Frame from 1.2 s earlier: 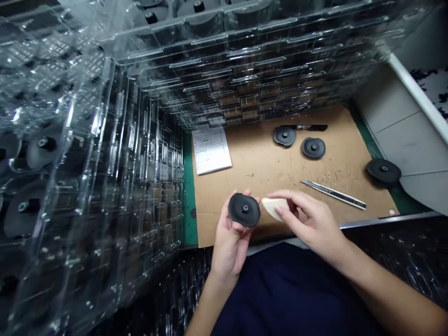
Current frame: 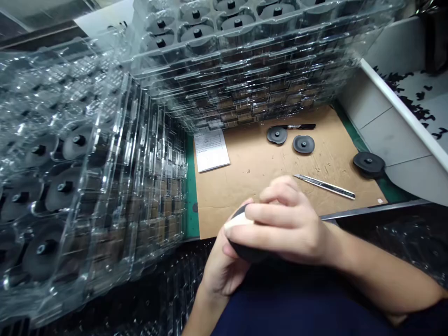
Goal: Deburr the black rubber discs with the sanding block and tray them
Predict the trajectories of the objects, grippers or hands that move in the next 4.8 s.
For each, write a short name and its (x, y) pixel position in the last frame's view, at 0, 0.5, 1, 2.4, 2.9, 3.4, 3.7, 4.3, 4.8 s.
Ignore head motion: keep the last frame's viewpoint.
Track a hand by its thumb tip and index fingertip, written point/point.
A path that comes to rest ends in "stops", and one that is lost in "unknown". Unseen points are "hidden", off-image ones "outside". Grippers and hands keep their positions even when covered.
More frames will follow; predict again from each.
black rubber disc: (243, 227) (245, 223) (248, 213) hidden (244, 222) (245, 222) (250, 218) (245, 213) (240, 210)
white wedge sanding block: (238, 222) (271, 204) (276, 198) (244, 196) (266, 199) (265, 199) (264, 200) (232, 216) (273, 214)
right hand: (257, 224)/(239, 221) (270, 210)/(265, 196) (281, 194)/(270, 190) (252, 212)/(232, 211) (269, 195)/(262, 193) unknown

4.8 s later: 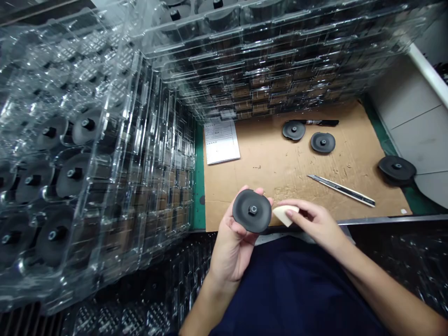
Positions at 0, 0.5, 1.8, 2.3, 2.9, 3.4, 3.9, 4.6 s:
black rubber disc: (252, 211) (245, 210) (262, 237) (260, 230) (246, 211) (246, 200) (248, 203) (257, 216)
white wedge sanding block: (284, 215) (254, 222) (263, 210) (259, 210) (260, 177) (272, 207) (250, 209) (251, 188)
left hand: (241, 222)/(246, 190) (249, 214)/(243, 194) (246, 248)/(262, 209) (249, 231)/(263, 213) (231, 216)/(249, 192) (232, 202)/(245, 185) (254, 209)/(251, 192) (242, 218)/(258, 192)
right hand: (290, 208)/(280, 203) (253, 224)/(236, 221) (293, 225)/(272, 210) (269, 213)/(247, 216) (269, 183)/(256, 180) (274, 203)/(264, 199) (253, 214)/(236, 207) (271, 188)/(254, 190)

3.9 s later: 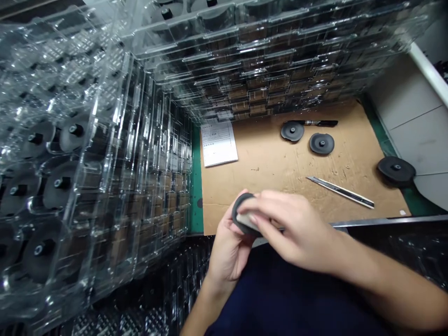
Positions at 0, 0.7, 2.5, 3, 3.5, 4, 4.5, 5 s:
black rubber disc: (245, 211) (252, 223) (233, 214) (232, 217) (238, 226) (237, 241) hidden hidden
white wedge sanding block: (246, 219) (247, 197) (226, 231) (251, 230) (232, 202) (266, 204) stops
left hand: (251, 218)/(248, 199) (239, 229)/(255, 199) (240, 219)/(236, 196) (237, 226)/(240, 196) (250, 230)/(257, 207) (238, 238)/(268, 218) (237, 224)/(274, 218) (281, 259)/(247, 219)
right hand: (250, 225)/(232, 218) (268, 197)/(250, 199) (246, 240)/(225, 233) (268, 228)/(246, 227) (252, 200)/(235, 203) (270, 205)/(262, 201) (277, 210)/(267, 196) (298, 220)/(292, 209)

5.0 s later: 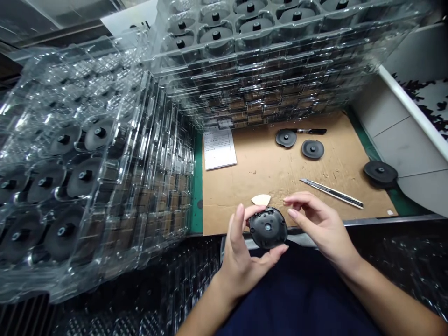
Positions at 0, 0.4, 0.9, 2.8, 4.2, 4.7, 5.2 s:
black rubber disc: (268, 228) (266, 236) (273, 239) (31, 145) stops
white wedge sanding block: (261, 200) (261, 200) (261, 200) (261, 200) (256, 200) (251, 184) (244, 188)
black rubber disc: hidden hidden hidden outside (238, 205) (238, 196) (239, 198)
left hand: (275, 249)/(243, 206) (281, 260)/(239, 198) (291, 269)/(250, 197) (206, 283)/(222, 266) (228, 207)/(230, 192) (231, 195)/(224, 186) (232, 194)/(226, 185)
right hand: (290, 213)/(284, 202) (284, 247)/(267, 228) (292, 252)/(288, 238) (274, 192)/(274, 187) (255, 222)/(250, 191) (249, 183)/(248, 182) (242, 189)/(237, 190)

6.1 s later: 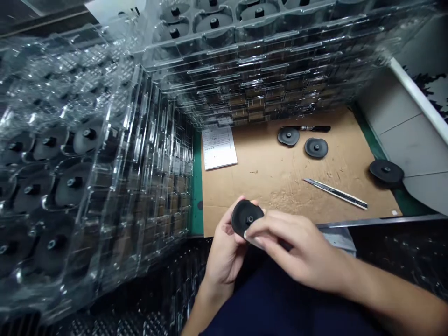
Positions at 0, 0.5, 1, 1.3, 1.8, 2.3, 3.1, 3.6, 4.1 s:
white wedge sanding block: (253, 239) (271, 225) (255, 215) (278, 209) (290, 199) (251, 224) (276, 217) (284, 215) (281, 217)
black rubber disc: (248, 218) (267, 235) (261, 229) (257, 225) (256, 211) (253, 209) (258, 221) (262, 230) (256, 222)
left hand: (254, 226)/(246, 198) (272, 268)/(260, 216) unknown
right hand: (253, 228)/(239, 229) (290, 250)/(273, 246) (273, 228)/(256, 224) (277, 210)/(271, 204) (287, 202)/(280, 193) (272, 230)/(253, 219) (286, 226)/(264, 228) (289, 208)/(279, 204) (297, 226)/(275, 222)

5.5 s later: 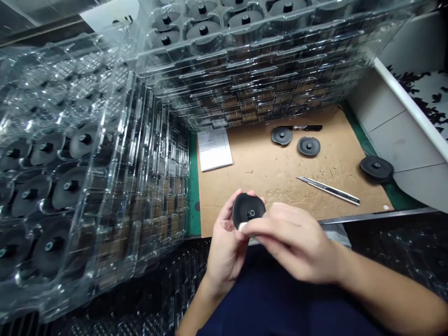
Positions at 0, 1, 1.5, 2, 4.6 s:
white wedge sanding block: (244, 227) (268, 196) stops
black rubber disc: (250, 213) (239, 212) (250, 287) (269, 306) hidden
left hand: (254, 221)/(241, 193) (220, 221)/(232, 191) (258, 321)/(209, 245) (286, 313)/(228, 291) (242, 202)/(248, 193)

